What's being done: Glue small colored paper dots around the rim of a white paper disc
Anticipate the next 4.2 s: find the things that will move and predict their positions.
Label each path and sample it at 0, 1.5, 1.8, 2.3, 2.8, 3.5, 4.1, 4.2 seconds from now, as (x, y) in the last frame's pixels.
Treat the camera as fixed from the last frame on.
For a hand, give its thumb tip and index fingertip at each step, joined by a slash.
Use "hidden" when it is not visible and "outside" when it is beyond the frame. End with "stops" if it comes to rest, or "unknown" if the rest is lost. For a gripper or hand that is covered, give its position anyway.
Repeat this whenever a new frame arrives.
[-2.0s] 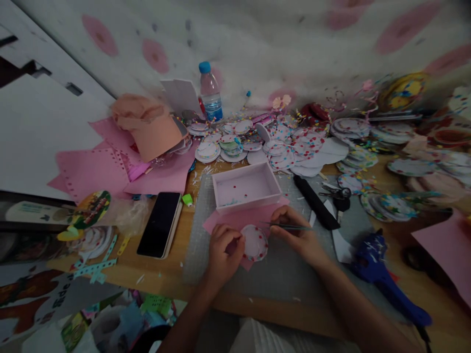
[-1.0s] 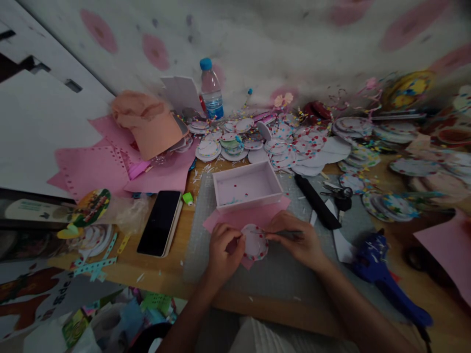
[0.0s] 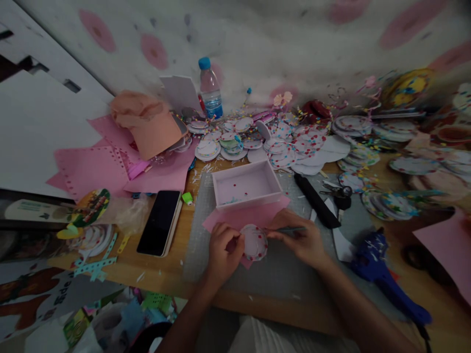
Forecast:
teal tweezers: (285, 229) (302, 215) (306, 208) (287, 202) (305, 218) (297, 213) (283, 206) (279, 206)
shallow white box: (246, 185) (246, 185) (246, 185) (245, 187) (252, 195) stops
left hand: (242, 235)/(242, 243) (241, 234)/(243, 240) (229, 231)/(235, 232) (222, 220)/(224, 204) (225, 227)/(230, 223) stops
right hand: (267, 236)/(266, 232) (286, 217)/(285, 215) (294, 206)/(293, 206) (271, 198)/(272, 201) (290, 214)/(287, 214) (276, 211)/(275, 204) (272, 206)/(282, 206) (268, 206)/(280, 211)

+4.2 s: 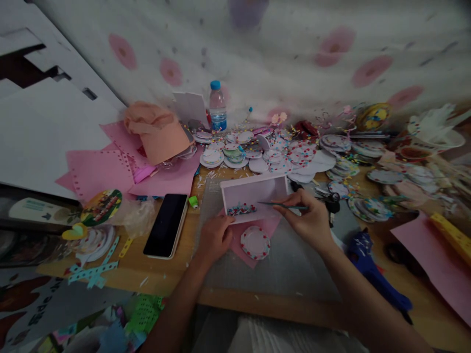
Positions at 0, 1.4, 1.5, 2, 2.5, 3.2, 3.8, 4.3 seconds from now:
teal tweezers: (283, 205) (266, 210) (263, 209) (264, 208) (259, 207) (293, 233) (293, 238) (295, 246)
shallow white box: (255, 198) (254, 197) (255, 197) (255, 197) (251, 195) (247, 191) stops
left hand: (228, 228)/(236, 222) (228, 228)/(235, 222) (228, 228)/(235, 222) (227, 228)/(235, 222) (228, 228)/(236, 222) (241, 231)/(245, 227) (246, 232)/(251, 231) (251, 238)/(256, 237)
right hand: (274, 205)/(284, 209) (255, 209)/(263, 213) (254, 208)/(263, 212) (261, 207)/(268, 213) (257, 204)/(262, 211) (282, 232)/(302, 243) (284, 237)/(306, 247) (286, 243)/(307, 255)

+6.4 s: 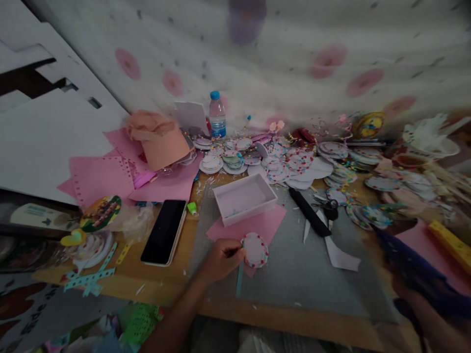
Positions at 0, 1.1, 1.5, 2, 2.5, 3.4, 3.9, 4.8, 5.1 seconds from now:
teal tweezers: (240, 276) (242, 274) (242, 276) (242, 276) (242, 276) (240, 278) (240, 282) (292, 240) (286, 230)
blue hot glue gun: (423, 275) (299, 245) (298, 247) (298, 246) (297, 247) (387, 258) (364, 264) (367, 259) (367, 259)
left hand: (244, 251)/(234, 263) (249, 255)/(236, 264) (249, 255)/(236, 266) (249, 254)/(240, 268) (250, 255)/(235, 264) (247, 256)/(234, 266) (241, 251)/(240, 270) (244, 238)/(242, 259) (249, 252)/(248, 260)
right hand: (385, 278)/(391, 267) (297, 254)/(292, 266) (295, 256)/(292, 266) (294, 255)/(292, 265) (294, 256)/(292, 266) (364, 258)/(354, 254) (342, 268)/(370, 253) (280, 236)/(287, 240) (277, 225)/(285, 228)

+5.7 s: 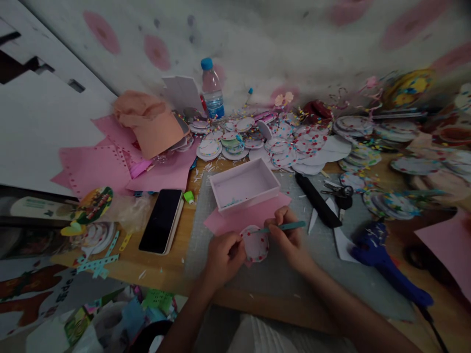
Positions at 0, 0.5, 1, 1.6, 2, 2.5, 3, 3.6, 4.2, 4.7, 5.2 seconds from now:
teal tweezers: (283, 227) (279, 232) (277, 234) (287, 216) (277, 221) (273, 226) (274, 226) (276, 229) (297, 198) stops
left hand: (242, 244)/(241, 253) (242, 245)/(242, 252) (242, 245)/(241, 252) (241, 244)/(241, 250) (241, 244)/(241, 251) (242, 243)/(242, 250) (242, 243)/(242, 251) (242, 243)/(242, 252) (221, 253)/(213, 273) unknown
right hand: (270, 223)/(281, 226) (266, 228)/(275, 233) (266, 231)/(274, 237) (277, 217)/(275, 215) (269, 226)/(266, 222) (264, 230)/(263, 229) (264, 231)/(263, 231) (263, 234)/(262, 234) (297, 196)/(296, 197) (302, 195)/(303, 199) (305, 194)/(303, 194)

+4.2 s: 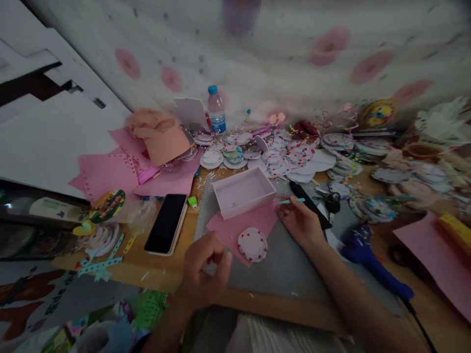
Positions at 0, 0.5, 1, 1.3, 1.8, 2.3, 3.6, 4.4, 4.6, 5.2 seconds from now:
teal tweezers: (291, 201) (287, 201) (290, 199) (295, 201) (285, 206) (254, 206) (268, 186) (269, 178) (271, 182) (272, 188)
right hand: (292, 199)/(291, 200) (296, 198)/(297, 202) (298, 198)/(297, 198) (298, 199)/(295, 198) (277, 209)/(276, 204) (245, 207)/(245, 207) (259, 185)/(262, 185) (262, 176)/(265, 177) (264, 181)/(267, 180) (263, 188)/(265, 188)

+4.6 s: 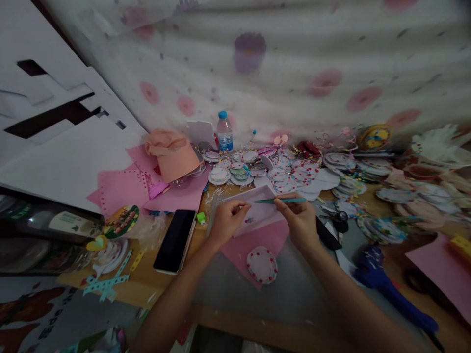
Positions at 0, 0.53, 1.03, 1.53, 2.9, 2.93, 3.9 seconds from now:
teal tweezers: (281, 201) (282, 207) (316, 231) (284, 300) (234, 289) (233, 290) (239, 290)
blue hot glue gun: (380, 278) (380, 278) (380, 278) (380, 278) (394, 282) (413, 285) (303, 256)
left hand: (250, 206)/(251, 208) (255, 212)/(256, 215) (237, 209)/(246, 201) (261, 266)/(264, 301) (245, 262)/(240, 275) (246, 263)/(241, 276) (250, 270)/(242, 282)
right hand: (274, 200)/(276, 199) (273, 206)/(275, 206) (306, 227)/(307, 228) (279, 289)/(268, 287) (396, 295)/(408, 289) (401, 295)/(413, 288) (292, 266)/(303, 274)

